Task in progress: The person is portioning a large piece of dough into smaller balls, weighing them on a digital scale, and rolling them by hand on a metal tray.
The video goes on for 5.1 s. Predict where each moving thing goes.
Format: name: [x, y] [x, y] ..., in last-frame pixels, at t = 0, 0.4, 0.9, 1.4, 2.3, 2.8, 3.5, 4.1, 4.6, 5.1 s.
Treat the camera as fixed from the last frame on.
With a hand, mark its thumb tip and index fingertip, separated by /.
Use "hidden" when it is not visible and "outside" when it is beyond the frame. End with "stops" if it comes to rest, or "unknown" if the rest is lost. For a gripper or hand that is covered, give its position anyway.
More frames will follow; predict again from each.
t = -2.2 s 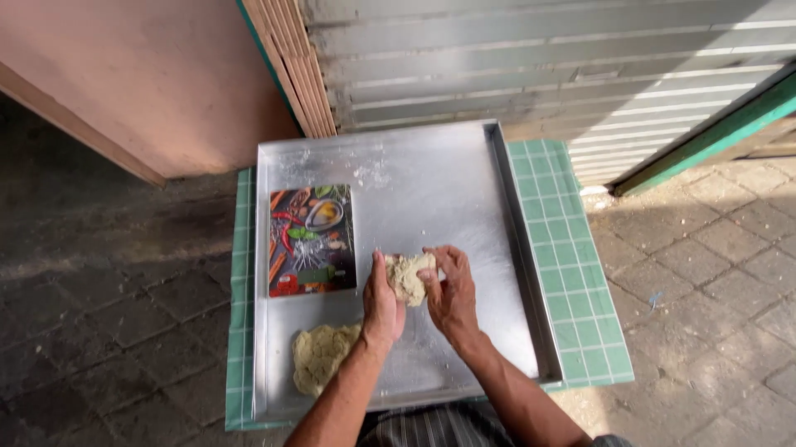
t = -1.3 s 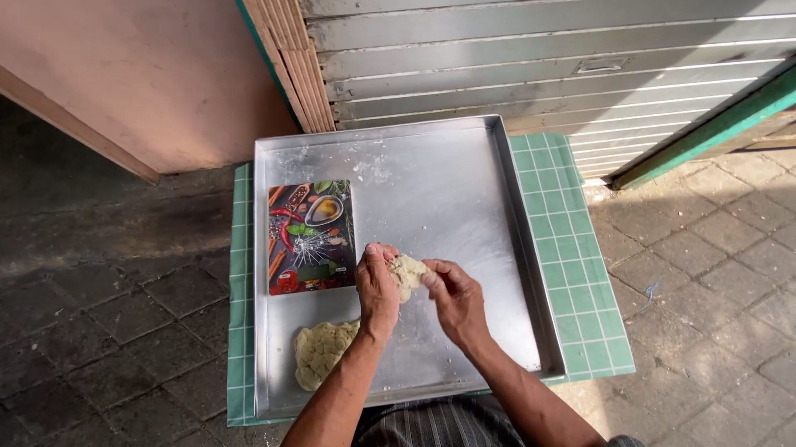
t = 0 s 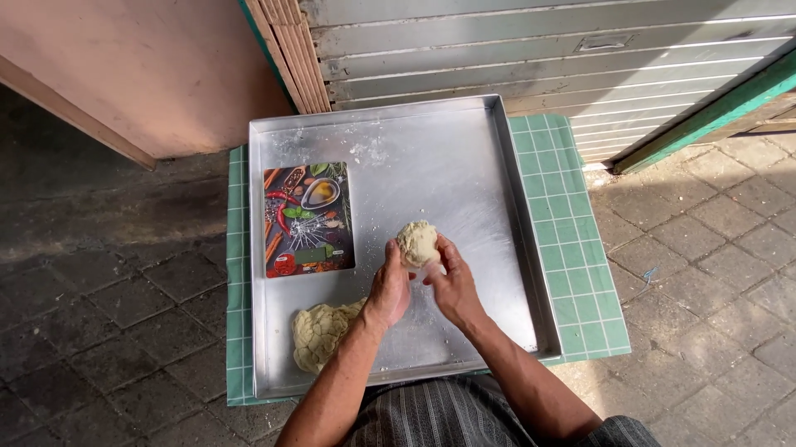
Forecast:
fist-sized lump of dough: [418, 243] [414, 262] [412, 253] [412, 279] [417, 290] [411, 274] [410, 274] [423, 296] [368, 286] [404, 283]
left hand: [396, 235]/[430, 239] [393, 234]/[413, 243] [362, 238]/[394, 225] [384, 236]/[407, 262] [391, 260]/[408, 284] [374, 255]/[414, 252] [379, 246]/[403, 260] [406, 267]/[413, 288] [340, 273]/[347, 263] [374, 259]/[401, 275]
right hand: [424, 260]/[430, 235] [425, 267]/[422, 254] [408, 267]/[430, 231] [414, 287]/[420, 286] [422, 289]/[425, 290] [401, 302]/[439, 249] [417, 277]/[432, 256] [424, 278]/[428, 263] [424, 225]/[433, 190] [418, 291]/[420, 270]

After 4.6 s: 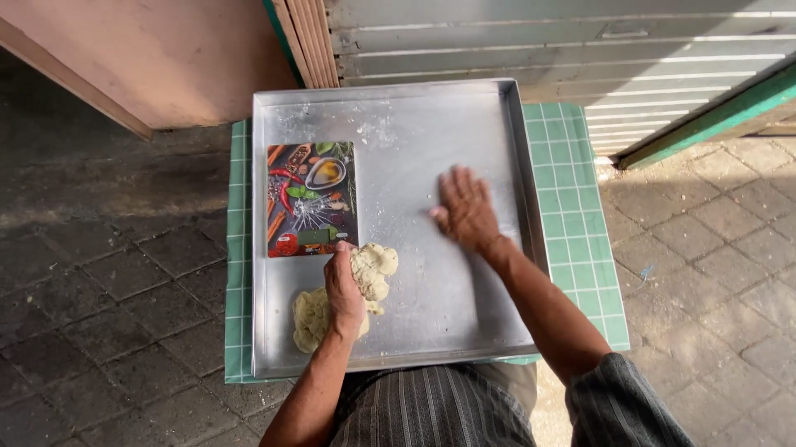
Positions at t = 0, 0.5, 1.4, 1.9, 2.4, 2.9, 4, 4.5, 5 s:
fist-sized lump of dough: [371, 271] [409, 270] [418, 270] [424, 278] [423, 261] [435, 288] [400, 307] [415, 295] [410, 301]
left hand: [344, 256]/[350, 247] [380, 244]/[405, 261] [396, 253]/[394, 223] [398, 233]/[417, 269] [406, 262]/[400, 245] [428, 275]/[431, 291] [380, 238]/[404, 274] [384, 259]/[412, 250] [400, 236]/[407, 279]
right hand: [430, 211]/[441, 176] [422, 278]/[424, 256] [427, 248]/[421, 247] [439, 225]/[420, 236] [424, 264]/[422, 245] [428, 259]/[435, 263] [400, 316]/[402, 277] [420, 259]/[424, 273] [420, 295]/[416, 287]

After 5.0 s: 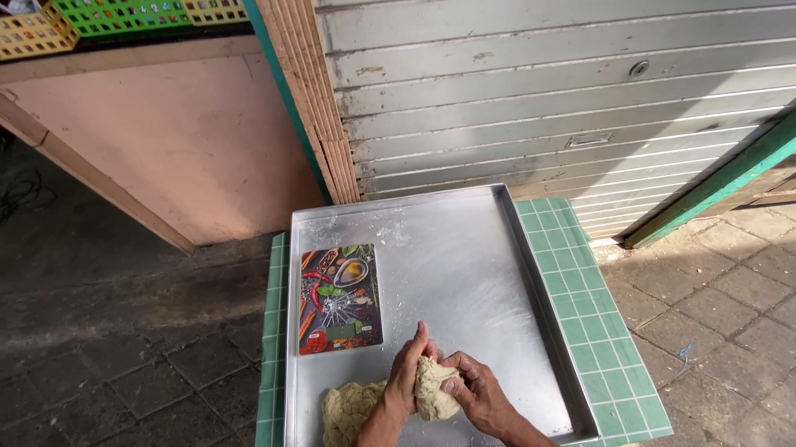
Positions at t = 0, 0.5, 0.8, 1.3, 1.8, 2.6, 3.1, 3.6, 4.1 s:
fist-sized lump of dough: [435, 389] [441, 374] [445, 369] [450, 368] [445, 368] [444, 373] [442, 366] [443, 374] [449, 375]
left hand: [420, 323]/[430, 365] [418, 339]/[428, 365] [414, 331]/[447, 333] [442, 345]/[447, 360] [423, 339]/[434, 344] [419, 332]/[442, 355] [413, 325]/[437, 348] [423, 348]/[447, 355] [412, 359]/[419, 332]
right hand: [444, 381]/[439, 374] [455, 368]/[444, 359] [456, 356]/[443, 345] [470, 322]/[452, 323] [447, 355]/[441, 356] [453, 360]/[453, 368] [446, 368]/[441, 357] [441, 374]/[440, 364] [448, 386]/[491, 361]

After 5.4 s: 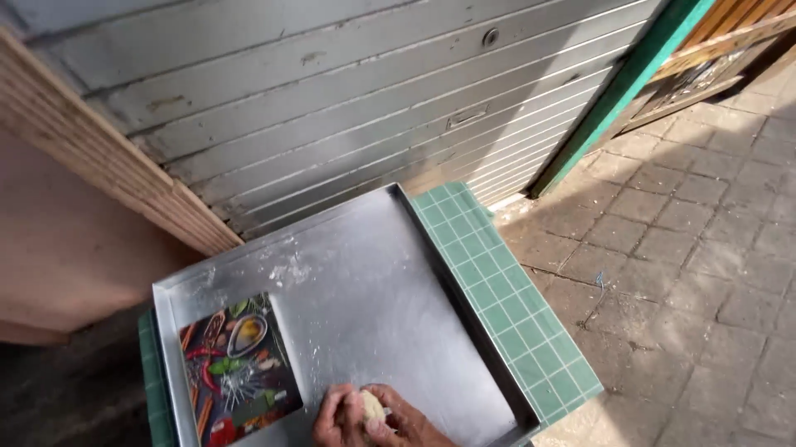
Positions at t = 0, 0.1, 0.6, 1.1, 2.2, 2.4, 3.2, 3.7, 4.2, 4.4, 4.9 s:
fist-sized lump of dough: [371, 409] [378, 410] [365, 418] [371, 442] outside [341, 443] [354, 413] [349, 409] [370, 417] [368, 439] [354, 415]
left hand: [353, 395]/[364, 401] [358, 392]/[366, 399] [342, 408]/[353, 391] [339, 404]/[353, 432] [322, 433]/[337, 421] [310, 422]/[329, 431] [318, 403]/[346, 386] [305, 404]/[335, 392] [321, 407]/[337, 381] [327, 410]/[355, 420] [310, 412]/[339, 392]
right hand: [368, 425]/[358, 400] [371, 410]/[362, 402] [371, 405]/[354, 393] [370, 423]/[370, 437] [349, 427]/outside outside/[332, 425] [362, 436]/[352, 408] [359, 397]/[355, 384] [391, 404]/[375, 393] [369, 429]/[362, 418] [349, 442]/[348, 398]

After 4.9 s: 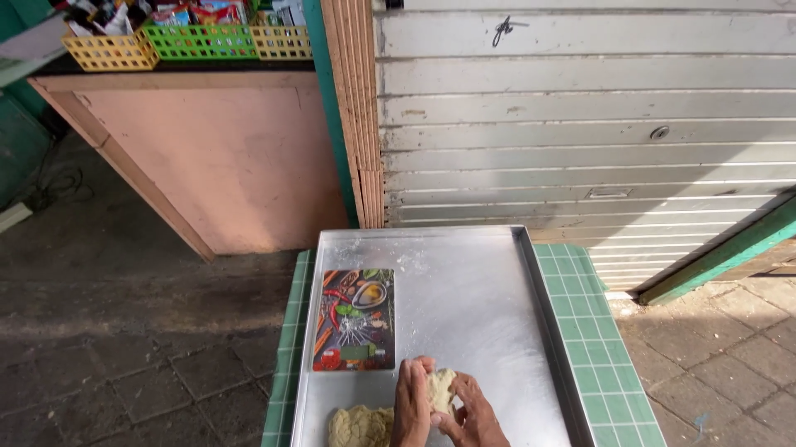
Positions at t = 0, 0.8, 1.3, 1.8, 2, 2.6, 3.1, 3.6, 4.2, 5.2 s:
fist-sized lump of dough: [440, 391] [428, 396] [430, 402] [434, 415] [435, 398] [434, 397] [438, 407] [437, 404] [444, 394] [440, 402]
left hand: [412, 367]/[433, 368] [402, 368]/[423, 367] [406, 359]/[421, 378] [397, 358]/[434, 367] [391, 377]/[428, 378] [397, 367]/[416, 374] [421, 365]/[433, 393] [400, 357]/[424, 342] [418, 367]/[432, 389] [414, 366]/[424, 391]
right hand: [431, 410]/[435, 380] [442, 401]/[437, 384] [445, 408]/[443, 393] [453, 420]/[441, 399] [455, 401]/[449, 386] [447, 380]/[449, 400] [448, 409]/[444, 406] [449, 412]/[438, 397] [452, 376]/[455, 388] [446, 375]/[450, 399]

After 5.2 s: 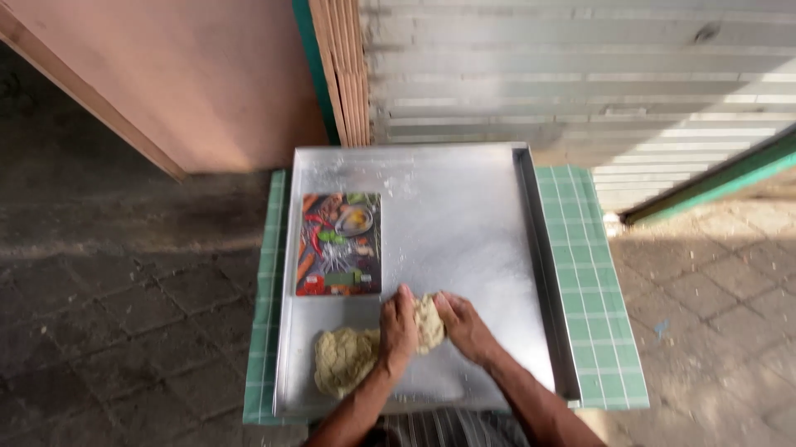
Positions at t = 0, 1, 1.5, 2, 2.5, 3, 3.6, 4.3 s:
fist-sized lump of dough: [428, 323] [430, 340] [429, 350] [418, 340] stops
small dough ball: hidden [445, 315] [461, 282] [438, 309] [432, 312] [377, 293] [312, 270] [382, 333]
left hand: [402, 289]/[411, 312] [436, 342]/[430, 324] [441, 340]/[442, 335] [432, 312]/[434, 306] [432, 318]/[431, 300] [382, 299]/[382, 291] [305, 262]/[316, 256] [383, 333]/[392, 332]
right hand: [435, 299]/[438, 320] [442, 322]/[439, 317] [470, 281]/[464, 271] [436, 310]/[434, 309] [431, 311]/[429, 310] [454, 300]/[455, 300] [398, 293]/[379, 283] [436, 324]/[439, 324]

